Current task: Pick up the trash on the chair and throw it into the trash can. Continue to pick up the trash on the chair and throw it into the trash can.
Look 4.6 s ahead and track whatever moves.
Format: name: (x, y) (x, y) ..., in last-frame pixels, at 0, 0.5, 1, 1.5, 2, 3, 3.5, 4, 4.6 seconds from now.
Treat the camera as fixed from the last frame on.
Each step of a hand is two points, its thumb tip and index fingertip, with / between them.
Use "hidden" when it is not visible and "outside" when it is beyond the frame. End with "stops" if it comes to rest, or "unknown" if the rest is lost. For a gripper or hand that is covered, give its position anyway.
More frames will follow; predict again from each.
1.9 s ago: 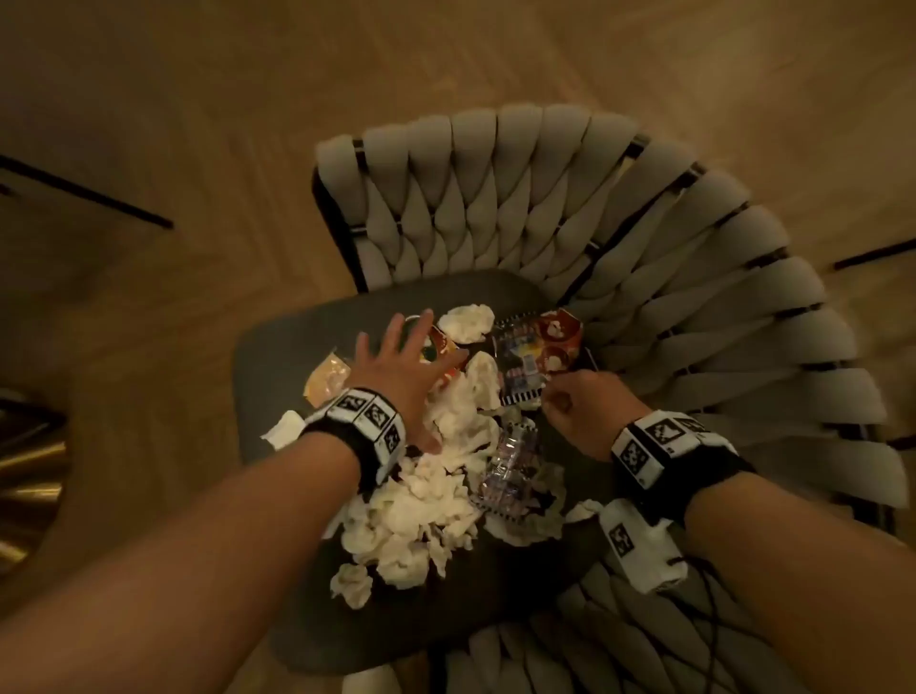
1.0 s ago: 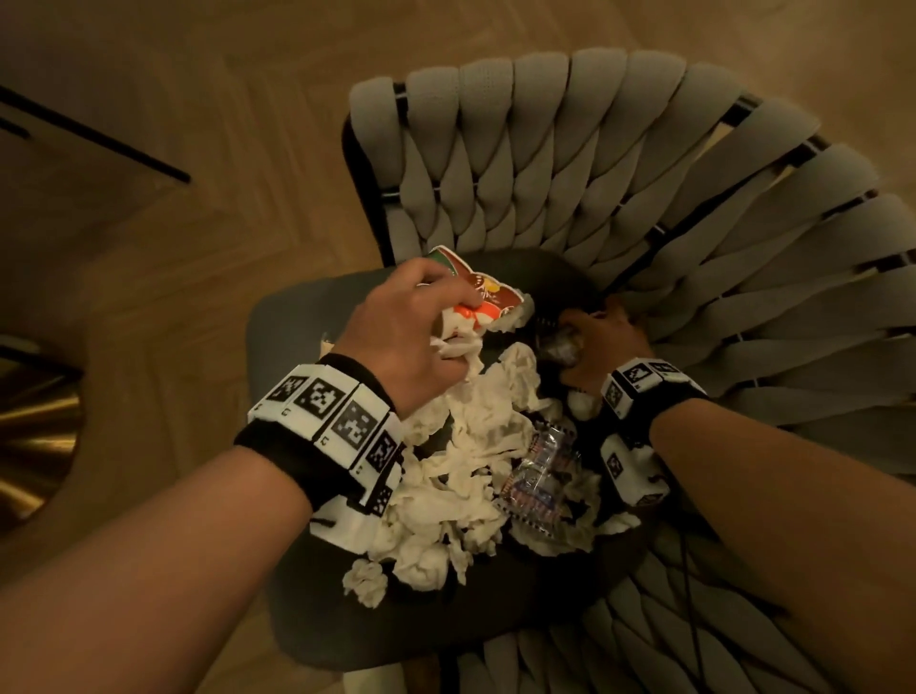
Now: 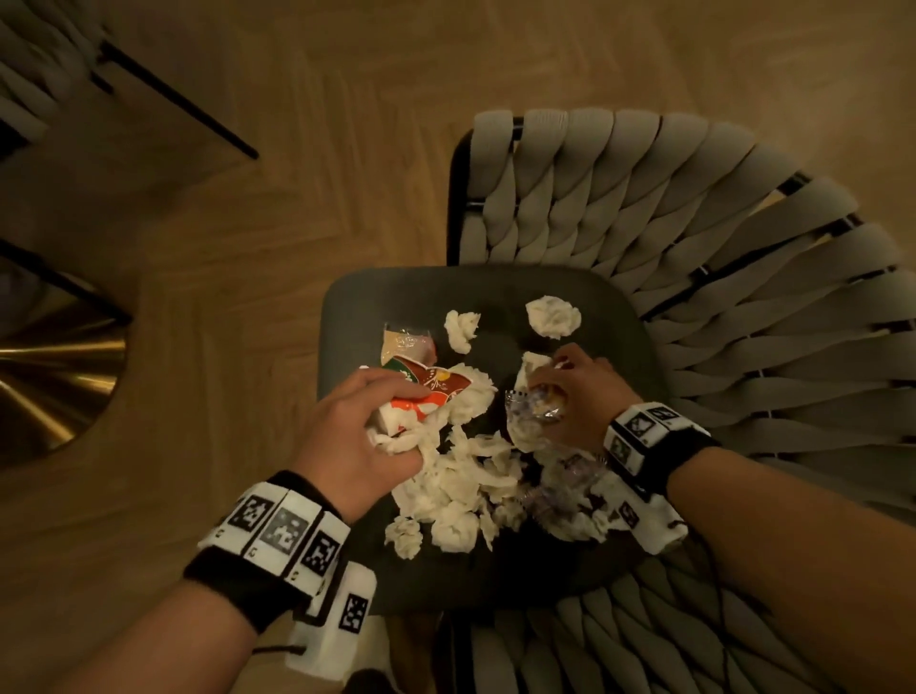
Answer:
red snack wrapper with tissues: (422, 398) hidden hidden outside outside hidden hidden hidden hidden
striped plastic wrapper with tissues: (535, 406) (555, 431) hidden outside outside outside outside outside hidden
left hand: (421, 455)/(433, 398) outside unknown
right hand: (535, 430)/(525, 385) (561, 500)/(532, 401) unknown

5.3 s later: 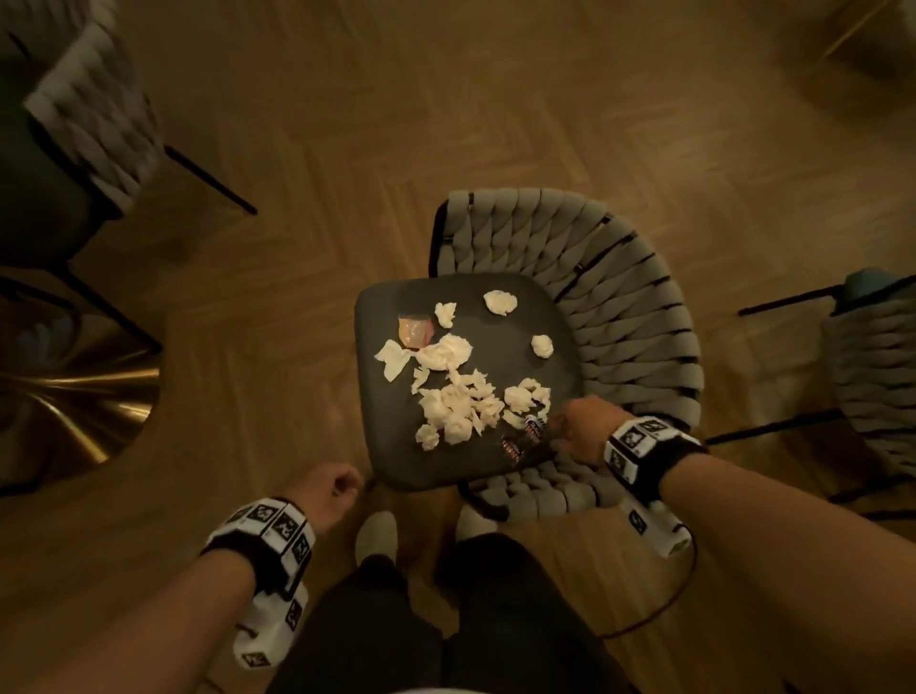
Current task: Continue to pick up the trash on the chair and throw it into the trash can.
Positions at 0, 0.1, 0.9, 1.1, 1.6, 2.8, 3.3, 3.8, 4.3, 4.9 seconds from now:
wad of crumpled white tissues: (458, 406) (458, 406) (458, 406) (468, 405) (473, 408) (451, 421) (446, 405) (247, 592) outside outside
clear and orange wrappers with tissues: (525, 434) (525, 434) (523, 402) (527, 349) (522, 349) (449, 342) (517, 318) (375, 428) outside outside
left hand: (357, 494)/(366, 491) (377, 469)/(388, 465) (438, 405)/(436, 388) (466, 437)/(482, 386) (460, 409)/(476, 388) (468, 424)/(463, 398) (475, 418)/(462, 382) (289, 653)/(248, 618) outside outside
right hand: (552, 443)/(552, 433) (542, 426)/(533, 403) (531, 387)/(517, 382) (536, 349)/(534, 340) (532, 350)/(527, 344) (460, 330)/(432, 320) (523, 329)/(505, 309) (378, 451)/(357, 442) outside outside

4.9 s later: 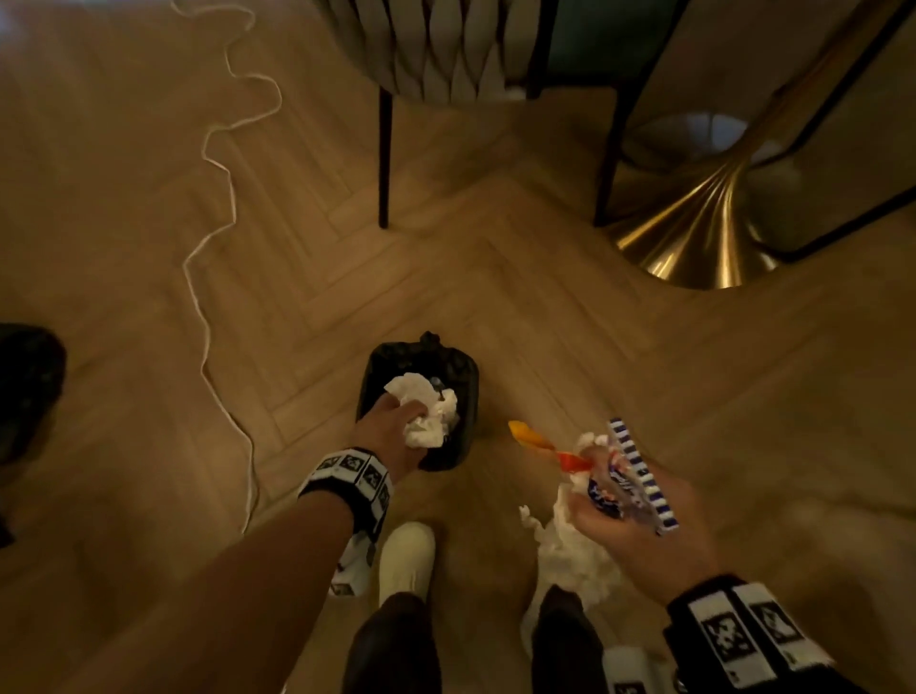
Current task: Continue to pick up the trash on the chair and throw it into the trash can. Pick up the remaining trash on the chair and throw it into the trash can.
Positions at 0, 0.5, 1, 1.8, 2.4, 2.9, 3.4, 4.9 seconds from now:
clear and orange wrappers with tissues: (601, 484) (546, 461) (421, 375) (402, 395) stops
left hand: (425, 449)/(424, 415) (402, 440)/(402, 422) (293, 508)/(299, 500) (308, 509)/(319, 507) outside outside outside unknown
right hand: (565, 498)/(574, 477) (506, 473)/(517, 460) (395, 403)/(409, 375) (427, 422)/(428, 406) outside unknown

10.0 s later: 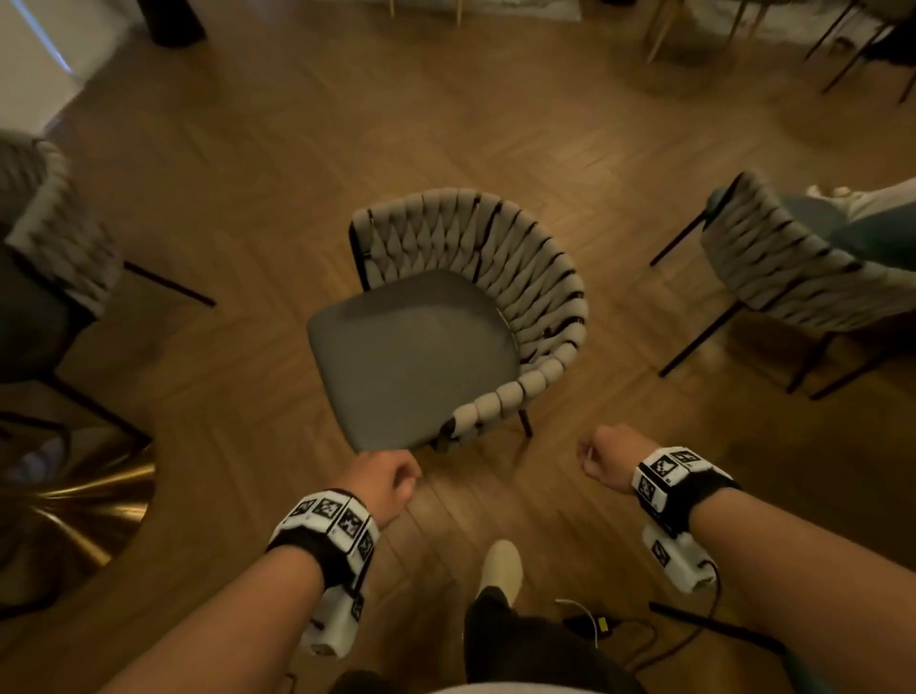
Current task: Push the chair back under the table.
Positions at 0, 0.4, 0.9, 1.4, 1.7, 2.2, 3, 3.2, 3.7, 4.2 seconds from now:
gray woven-back chair: (451, 332) (451, 332) (455, 322) (433, 353) (396, 402) (382, 422) (264, 504) (227, 519) (141, 516) (110, 515)
left hand: (413, 481)/(421, 478) (527, 356)/(533, 352) (598, 309)/(565, 307) (571, 362)/(547, 355) (537, 399)/(499, 412) (505, 421)/(487, 474) (359, 535)/(338, 595) (304, 560)/(284, 620) (182, 555)/(172, 610) (137, 548)/(133, 598)
right hand: (584, 461)/(584, 466) (613, 340)/(612, 344) (574, 250)/(545, 255) (550, 297)/(539, 300) (518, 378)/(524, 380) (508, 379)/(491, 361) (367, 473)/(373, 433) (319, 495)/(329, 452) (207, 490)/(232, 448) (168, 485)/(187, 453)

